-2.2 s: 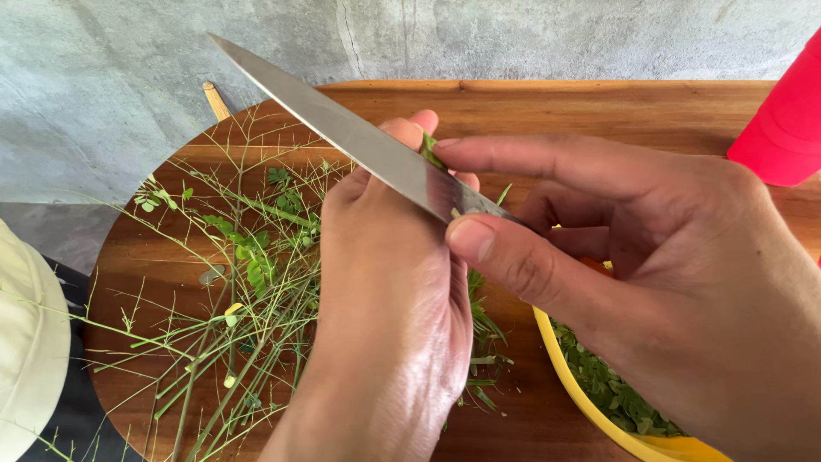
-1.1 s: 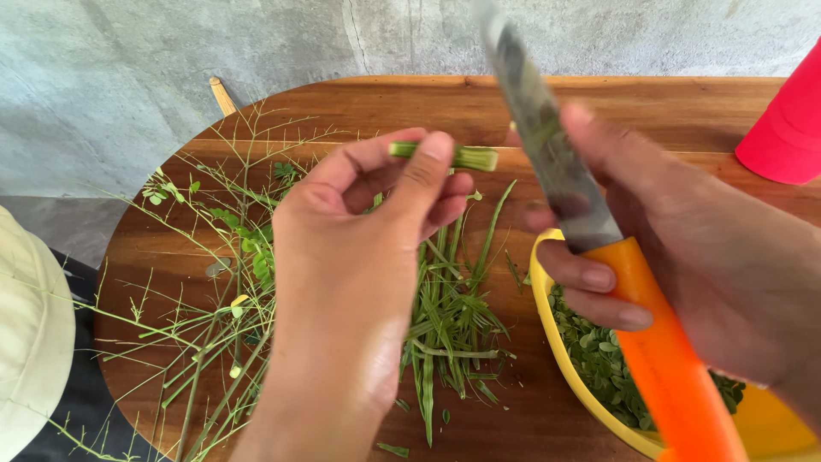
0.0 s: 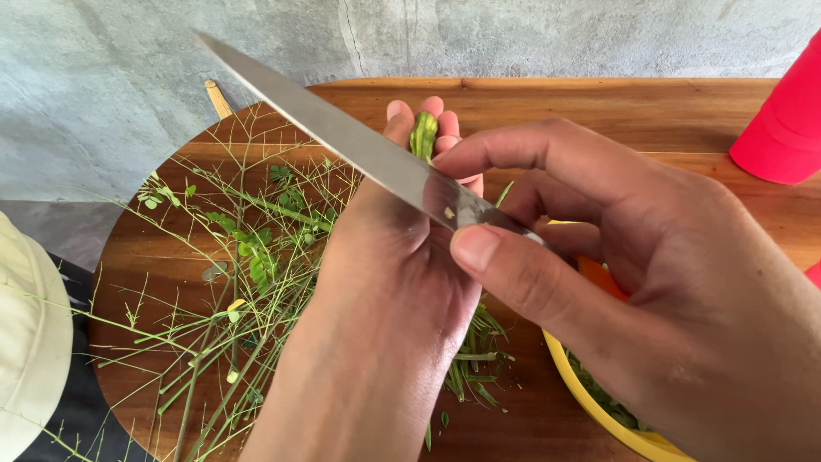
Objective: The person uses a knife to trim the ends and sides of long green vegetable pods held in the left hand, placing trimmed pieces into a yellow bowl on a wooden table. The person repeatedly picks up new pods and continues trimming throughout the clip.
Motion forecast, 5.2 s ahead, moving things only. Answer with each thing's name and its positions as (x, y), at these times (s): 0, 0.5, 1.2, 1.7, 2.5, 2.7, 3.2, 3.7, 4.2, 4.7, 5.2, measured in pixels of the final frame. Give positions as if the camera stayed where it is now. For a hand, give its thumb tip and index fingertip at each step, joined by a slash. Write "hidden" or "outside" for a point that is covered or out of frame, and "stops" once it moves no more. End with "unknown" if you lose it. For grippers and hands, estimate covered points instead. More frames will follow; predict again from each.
knife with orange handle: (494, 221) (486, 232) (496, 236) (550, 247) (476, 261) (483, 262) (483, 263) (569, 247) (606, 225) (594, 240) (590, 309)
short slim green pod piece: (422, 148) (414, 152) (414, 155) (443, 160) (394, 184) (398, 182) (400, 183) (438, 181) (404, 231) (408, 219) (455, 269)
left hand: (410, 128)/(420, 109) (378, 114)/(417, 110) (374, 128)/(409, 120) (418, 130)/(443, 135) (364, 153)/(381, 146) (371, 132)/(381, 132) (367, 140)/(397, 146) (425, 93)/(461, 110) (376, 139)/(409, 150) (368, 157)/(395, 163) (387, 248)/(411, 250)
right hand: (481, 250)/(444, 178) (473, 258)/(436, 175) (480, 267)/(440, 180) (547, 200)/(482, 197) (480, 276)/(441, 205) (460, 291)/(424, 215) (459, 288)/(431, 205) (545, 166)/(502, 178) (570, 149)/(573, 194) (511, 226)/(569, 273) (527, 286)/(517, 308)

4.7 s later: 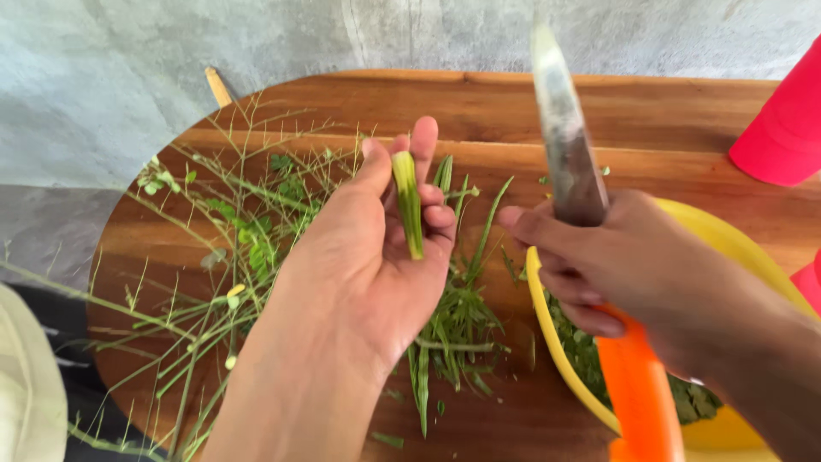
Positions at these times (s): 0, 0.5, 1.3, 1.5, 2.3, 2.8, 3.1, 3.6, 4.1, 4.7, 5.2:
knife with orange handle: (590, 231) (584, 297) outside outside (521, 263) (552, 255) (587, 250) (640, 251) (615, 313) (609, 333) (519, 376)
short slim green pod piece: (409, 205) (454, 257) outside outside hidden hidden hidden hidden hidden hidden hidden
long ridged green pod: (427, 308) (427, 308) (427, 308) (427, 308) (427, 308) (412, 128) (395, 49) (481, 268) (361, 398) (363, 397) outside
left hand: (372, 143)/(398, 150) (388, 232)/(411, 236) (425, 299)/(433, 294) (415, 289)/(420, 291) (400, 187)/(397, 189) (441, 143)/(427, 152) (435, 12)/(439, 36) (529, 253)/(515, 272) (521, 326)/(504, 319) (522, 340)/(503, 337) (460, 378)/(433, 370)
right hand: (510, 216)/(564, 263) (524, 274)/(513, 296) outside (807, 350)/(788, 353) (484, 241)/(472, 246) (510, 225)/(516, 252) (555, 220)/(555, 250) (655, 163)/(615, 219) (587, 250)/(548, 263) (586, 269)/(577, 315) (489, 303)/(525, 375)

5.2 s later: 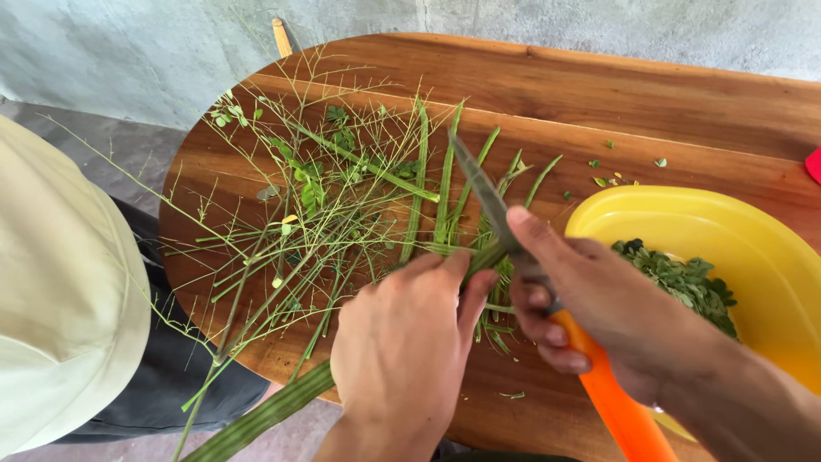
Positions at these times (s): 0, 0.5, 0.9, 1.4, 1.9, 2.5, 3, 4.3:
knife with orange handle: (541, 289) (549, 293) (553, 283) (559, 282) (587, 255) (602, 240) (623, 174) (689, 112)
long ridged green pod: (340, 370) (357, 371) (495, 280) (370, 369) (487, 265) (407, 319) (362, 230) (436, 226)
left hand: (485, 274)/(460, 273) (498, 283)/(469, 302) (508, 269)/(478, 329) (522, 264)/(490, 280) (517, 218)/(503, 283) (541, 222)/(508, 269) (523, 171)/(445, 186) (523, 122)/(549, 166)
right hand: (522, 218)/(547, 290) (522, 223)/(544, 293) (525, 213)/(556, 289) (544, 202)/(545, 280) (551, 198)/(538, 214) (594, 154)/(596, 255) (603, 74)/(562, 157) outside/(662, 106)

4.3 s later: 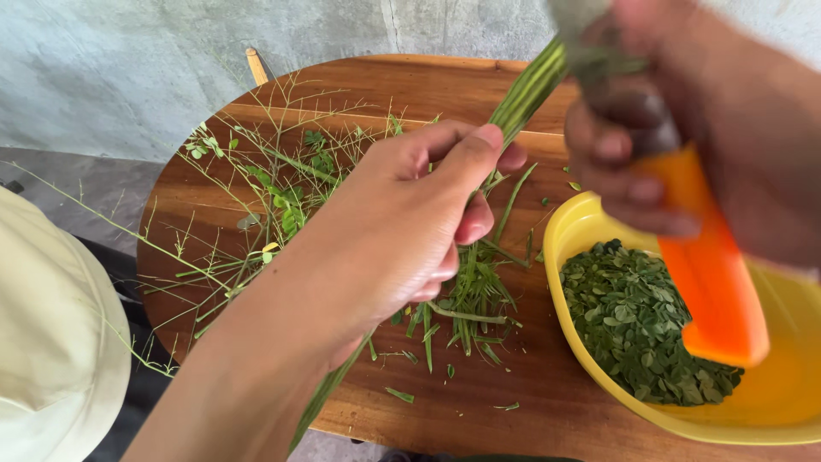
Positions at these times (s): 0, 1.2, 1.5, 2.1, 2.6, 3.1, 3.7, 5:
knife with orange handle: (641, 122) (639, 184) (629, 202) (550, 262) (558, 259) (698, 153) (678, 112) (610, 165)
long ridged green pod: (417, 244) (475, 194) (435, 238) (469, 253) (353, 358) (419, 251) (498, 106) hidden
left hand: (491, 141)/(521, 178) (547, 143)/(524, 242) (552, 147)/(529, 186) (489, 228)/(472, 278) (524, 244)/(486, 270) (464, 221)/(440, 266) (535, 24)/(577, 123) (494, 135)/(520, 150)
right hand: (613, 15)/(617, 117) (627, 87)/(584, 177) (615, 112)/(614, 214) (518, 182)/(544, 264) (526, 174)/(537, 275) (561, 187)/(585, 161) (685, 8)/(641, 43) (565, 103)/(541, 154)

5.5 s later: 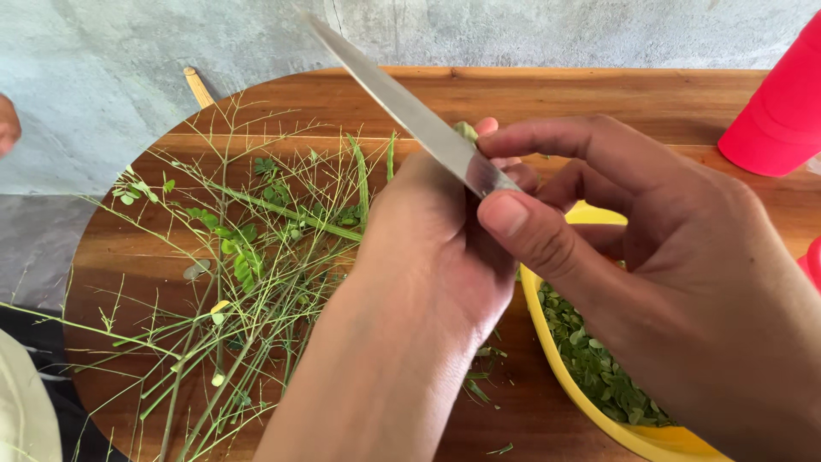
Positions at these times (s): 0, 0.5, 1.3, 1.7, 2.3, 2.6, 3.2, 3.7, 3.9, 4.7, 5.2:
knife with orange handle: (532, 212) (527, 219) (537, 227) (538, 227) (685, 147) (490, 248) (488, 243) (505, 220) (508, 223) (601, 195) (604, 220)
short thick green pod piece: (467, 139) (453, 144) (461, 137) (458, 138) (441, 192) (406, 165) (414, 161) (440, 147) (449, 149) (420, 174) (479, 116)
left hand: (464, 131)/(484, 138) (452, 120)/(469, 137) (466, 113)/(471, 122) (456, 101)/(477, 111) (433, 143)/(476, 166) (382, 121)/(436, 122) (389, 120)/(427, 113) (391, 114)/(438, 110) (413, 128)/(454, 126) (404, 131)/(457, 151) (475, 90)/(475, 92)
right hand: (504, 217)/(482, 150) (501, 219)/(479, 149) (527, 214)/(500, 138) (529, 206)/(495, 156) (654, 36)/(633, 128) (482, 252)/(448, 183) (470, 259)/(432, 176) (487, 230)/(463, 145) (530, 221)/(516, 181) (581, 111)/(563, 171) (586, 88)/(486, 171)

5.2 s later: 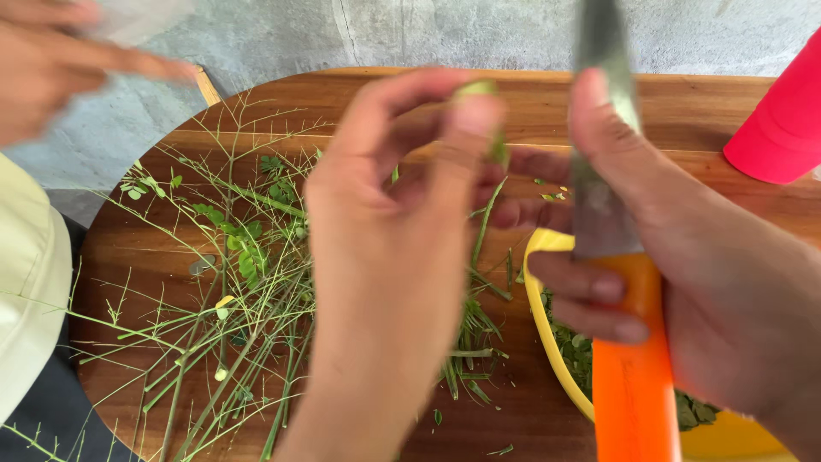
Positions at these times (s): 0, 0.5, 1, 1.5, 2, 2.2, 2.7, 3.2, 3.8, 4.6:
knife with orange handle: (609, 225) (639, 210) (507, 231) (503, 244) (502, 238) (506, 226) (672, 164) (565, 258) (510, 245) (608, 247)
short thick green pod piece: (485, 122) (457, 141) (433, 173) (433, 164) (433, 154) (446, 149) (464, 183) (402, 178) (436, 161) (467, 166)
left hand: (481, 96)/(481, 98) (451, 97)/(462, 113) (399, 107)/(445, 83) (384, 125)/(437, 90) (392, 113)/(440, 78) (413, 96)/(460, 54) (449, 105)/(500, 141) (378, 126)/(445, 145) (408, 110)/(446, 142) (438, 109)/(478, 137)
right hand: (591, 94)/(491, 176) (661, 35)/(526, 125) (495, 264)/(465, 165) (499, 264)/(458, 173) (499, 245)/(459, 175) (516, 225)/(488, 182) (639, 43)/(604, 154) (542, 191)/(505, 171) (493, 271)/(469, 166) (600, 155)/(587, 235)

